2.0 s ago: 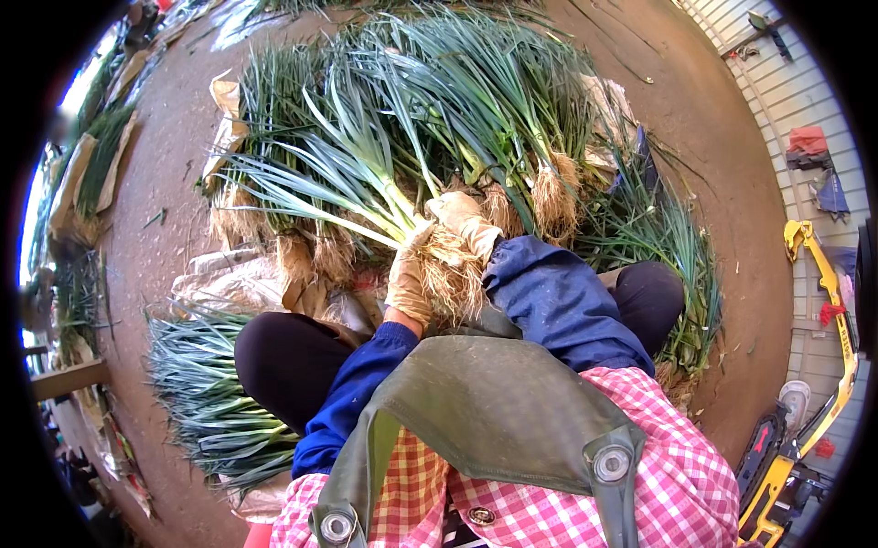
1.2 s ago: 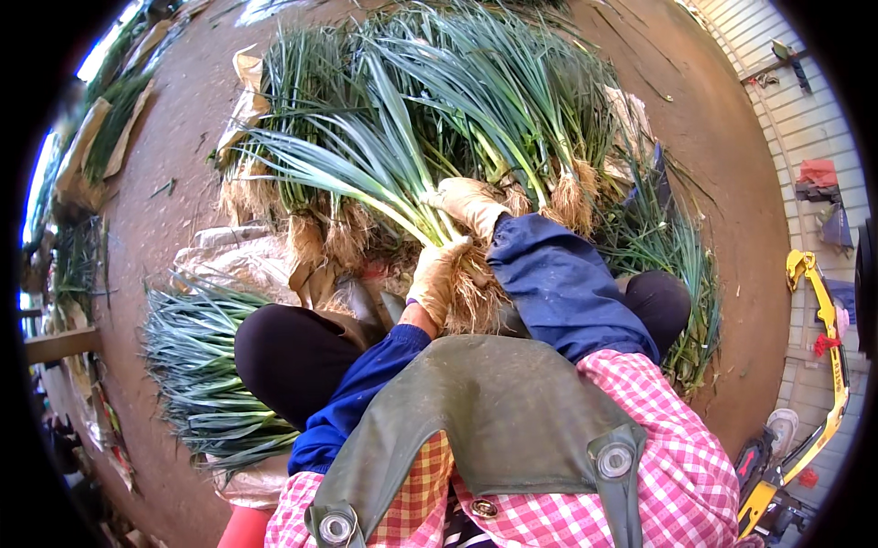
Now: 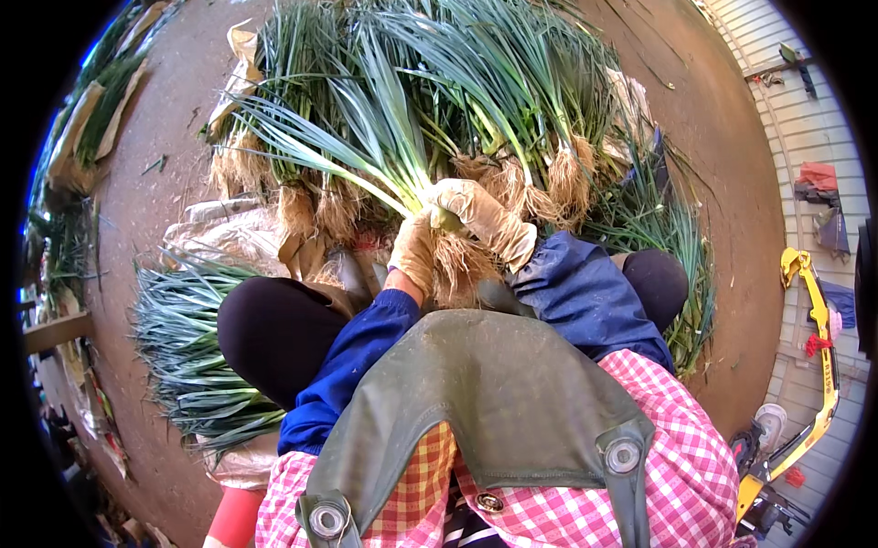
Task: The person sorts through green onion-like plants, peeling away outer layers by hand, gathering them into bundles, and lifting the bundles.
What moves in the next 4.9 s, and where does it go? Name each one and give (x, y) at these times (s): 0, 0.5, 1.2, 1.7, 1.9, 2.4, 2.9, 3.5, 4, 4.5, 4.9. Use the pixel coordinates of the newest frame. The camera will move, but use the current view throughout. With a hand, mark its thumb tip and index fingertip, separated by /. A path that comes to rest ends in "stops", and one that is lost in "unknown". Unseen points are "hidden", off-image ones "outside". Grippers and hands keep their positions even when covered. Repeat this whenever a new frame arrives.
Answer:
bunch of green onions: (399, 182) (378, 182) (400, 171) (401, 170) (397, 173) (395, 169) (416, 174) (410, 173) (383, 173) (404, 166) (391, 177)
left hand: (428, 207)/(442, 198) (423, 202)/(424, 202) (442, 200)/(453, 192) (449, 192)/(455, 191) (441, 190)/(449, 188) (441, 190)/(447, 185) (467, 200)/(472, 197) (462, 206)/(466, 207) (430, 204)/(439, 202) (450, 193)/(459, 189) (440, 195)/(449, 192)
right hand: (434, 195)/(427, 206) (441, 318)/(424, 310) (443, 229)/(455, 223) (464, 220)/(462, 222) (471, 223)/(471, 214) (506, 185)/(513, 188) (463, 199)/(464, 201) (448, 136)/(452, 143) (454, 210)/(453, 219) (664, 231)/(662, 236) (465, 189)/(456, 191)

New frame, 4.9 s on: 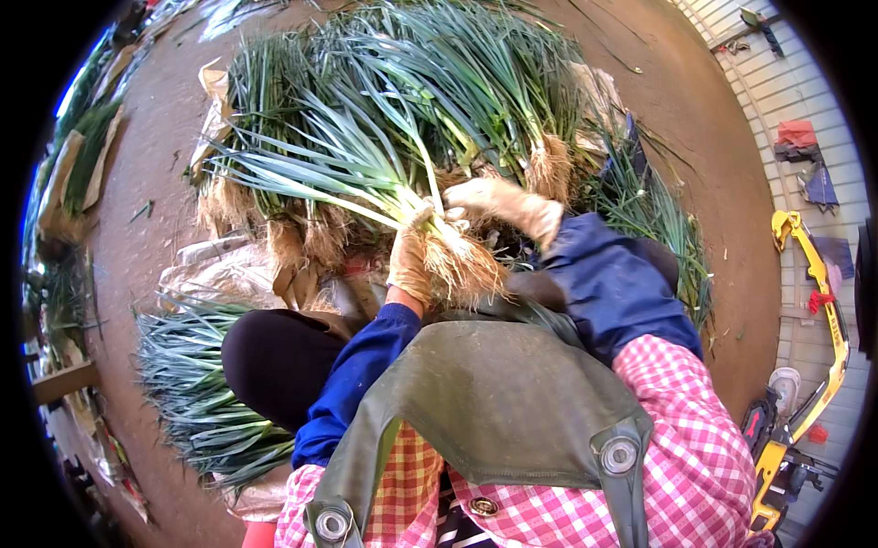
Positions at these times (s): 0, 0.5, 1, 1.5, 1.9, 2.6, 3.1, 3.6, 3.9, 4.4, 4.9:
bunch of green onions: (381, 196) (397, 195) (388, 193) (383, 190) (397, 186) (400, 183) (389, 183) (389, 183) (396, 183) (399, 189) (415, 190)
long green leaf: (533, 206) (533, 206) (522, 185) (609, 102) hidden hidden hidden hidden hidden hidden hidden
thin green onion: hidden hidden hidden hidden hidden (548, 139) (674, 160) hidden hidden hidden hidden
single green onion: hidden hidden hidden hidden hidden hidden hidden hidden (551, 92) (452, 157) (472, 155)
left hand: (431, 209)/(440, 205) (443, 218)/(446, 213) (433, 212)/(437, 205) (432, 209)/(438, 203) (447, 204)/(451, 208) (452, 204)/(455, 207) (447, 201)/(450, 205) (446, 206)/(449, 201) (449, 202)/(456, 200) (450, 206)/(462, 201) (469, 210)/(472, 206)
right hand: (455, 201)/(447, 204) (453, 249)/(458, 242) (511, 198)/(526, 189) (639, 146)/(632, 149) (646, 226)/(649, 218) (577, 175)/(564, 184) (698, 215)/(688, 216) (533, 156)/(535, 161) (564, 126)/(574, 132) (485, 168)/(476, 179) (466, 176)/(462, 181)

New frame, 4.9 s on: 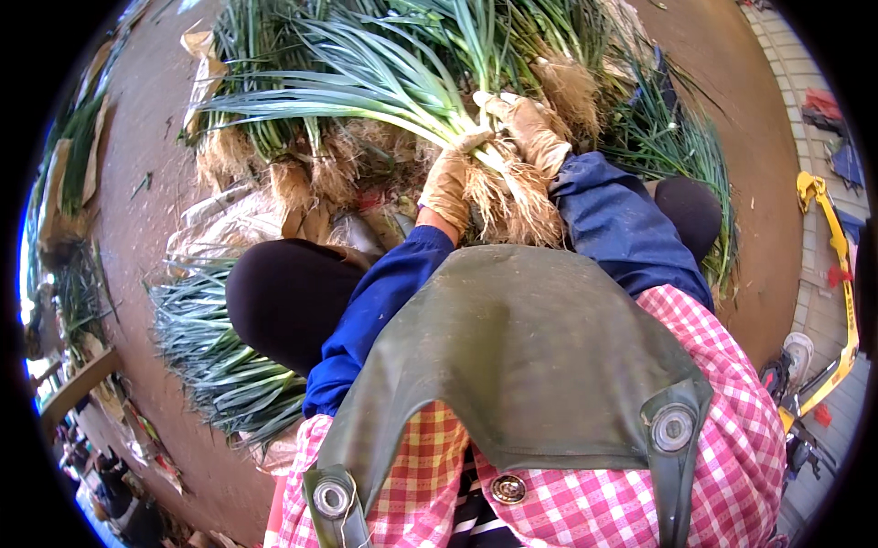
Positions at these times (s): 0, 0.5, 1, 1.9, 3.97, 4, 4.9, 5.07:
bunch of green onions: (423, 115) (418, 113) (426, 110) (416, 107) (411, 133) (407, 134) stops
single green onion: (484, 75) (480, 84) (478, 80) (466, 47) (477, 78) (473, 79) (474, 89) (446, 91)
left hand: (486, 133)/(489, 129) (471, 132)/(479, 128) (484, 135)/(496, 129) (481, 141)/(481, 142) (466, 156)/(470, 157) (461, 159)/(465, 161) (445, 160)/(459, 157) (444, 153)/(466, 159)
right hand: (479, 98)/(475, 103) (488, 94)/(479, 101) (494, 131)/(488, 140) (458, 84)/(459, 82) (459, 152)/(451, 137) (456, 155)/(450, 142) (454, 166)/(452, 165) (460, 178)/(466, 173)

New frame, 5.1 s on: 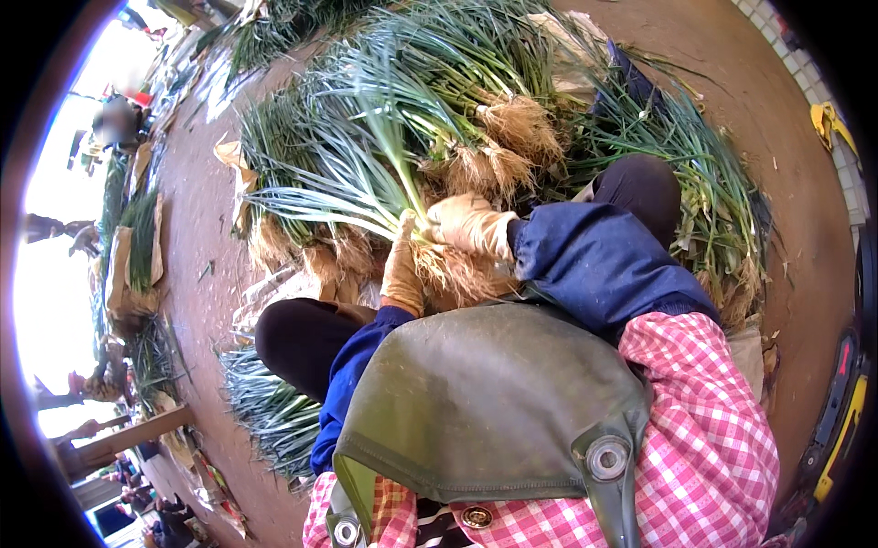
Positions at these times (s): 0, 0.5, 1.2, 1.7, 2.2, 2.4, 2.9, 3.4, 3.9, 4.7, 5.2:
bunch of green onions: (377, 205) (380, 197) (380, 190) (393, 186) (384, 193) (378, 184) (398, 181) (394, 183) (384, 192) (389, 187) (382, 189)
left hand: (412, 216)/(436, 215) (425, 201)/(428, 199) (428, 197)/(440, 193) (437, 192)/(446, 186) (431, 195)/(440, 188) (423, 185)/(435, 175) (433, 189)/(442, 182) (439, 186)/(446, 182) (427, 197)/(436, 191) (424, 195)/(433, 192) (431, 196)/(439, 194)
right hand: (432, 233)/(441, 228) (473, 232)/(474, 228) (448, 74)/(446, 78) (432, 126)/(432, 134) (483, 140)/(482, 161) (632, 111)/(643, 106) (434, 149)/(450, 144) (466, 148)/(465, 152) (421, 135)/(444, 133) (417, 148)/(426, 143) (432, 189)/(436, 200)

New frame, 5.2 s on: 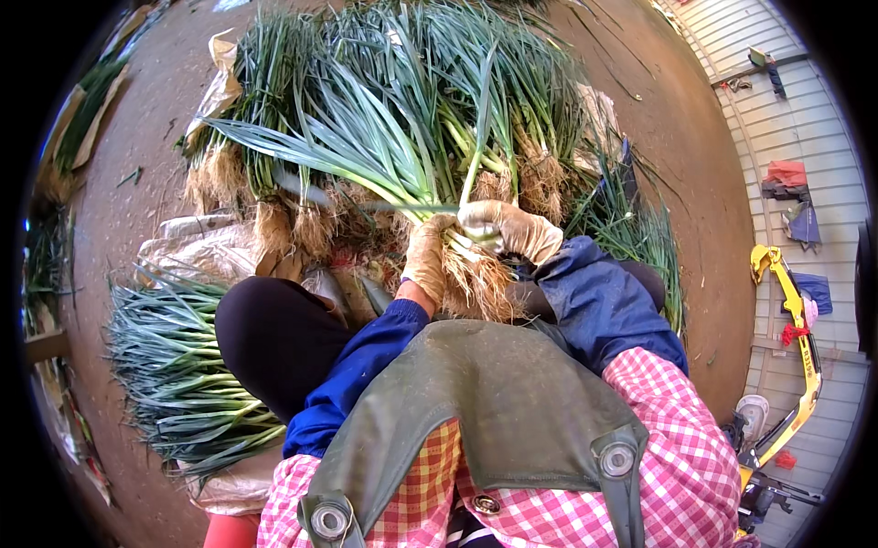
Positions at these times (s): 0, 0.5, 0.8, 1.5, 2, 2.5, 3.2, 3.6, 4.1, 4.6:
right hand: (468, 214)/(465, 227) (638, 242)/(645, 235) (466, 211)/(472, 216) (464, 235)/(465, 238) (502, 176)/(508, 189) (465, 156)/(457, 168) (490, 272)/(477, 266) (453, 231)/(452, 235) (455, 235)/(463, 234) (465, 244)/(464, 243)

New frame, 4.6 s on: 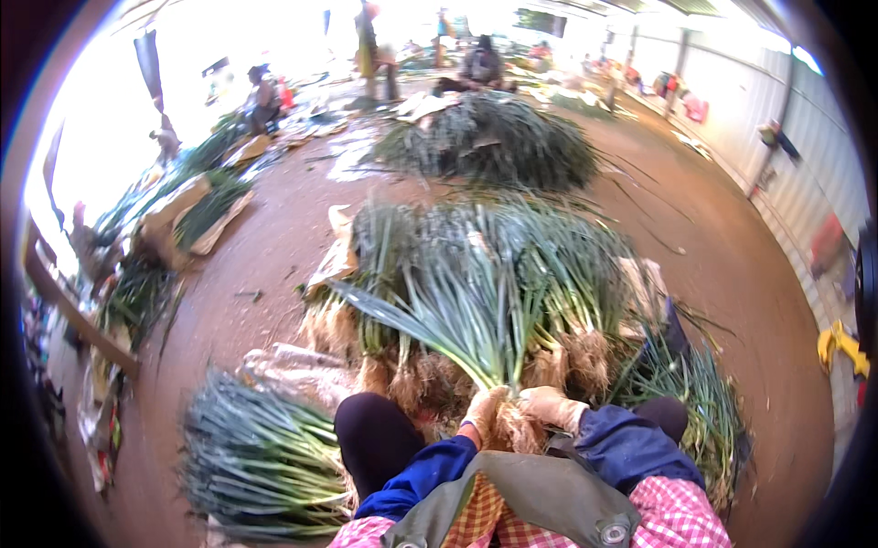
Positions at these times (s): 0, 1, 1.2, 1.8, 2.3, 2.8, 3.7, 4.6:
bunch of green onions: (477, 356) (477, 354) (475, 355) (470, 362) (476, 368) (473, 368) (459, 359) (455, 363)
left hand: (509, 385)/(514, 387) (502, 391)/(506, 395) (500, 395)/(503, 397) (482, 378)/(502, 382) (496, 389)/(510, 389) (505, 394)/(511, 393) (487, 380)/(495, 378) (488, 384)/(492, 382)
right hand: (521, 406)/(521, 406) (503, 411)/(507, 408) (506, 418)/(503, 417) (638, 364)/(640, 352) (513, 361)/(512, 367) (510, 399)/(513, 396) (539, 328)/(537, 330) (497, 344)/(496, 346)

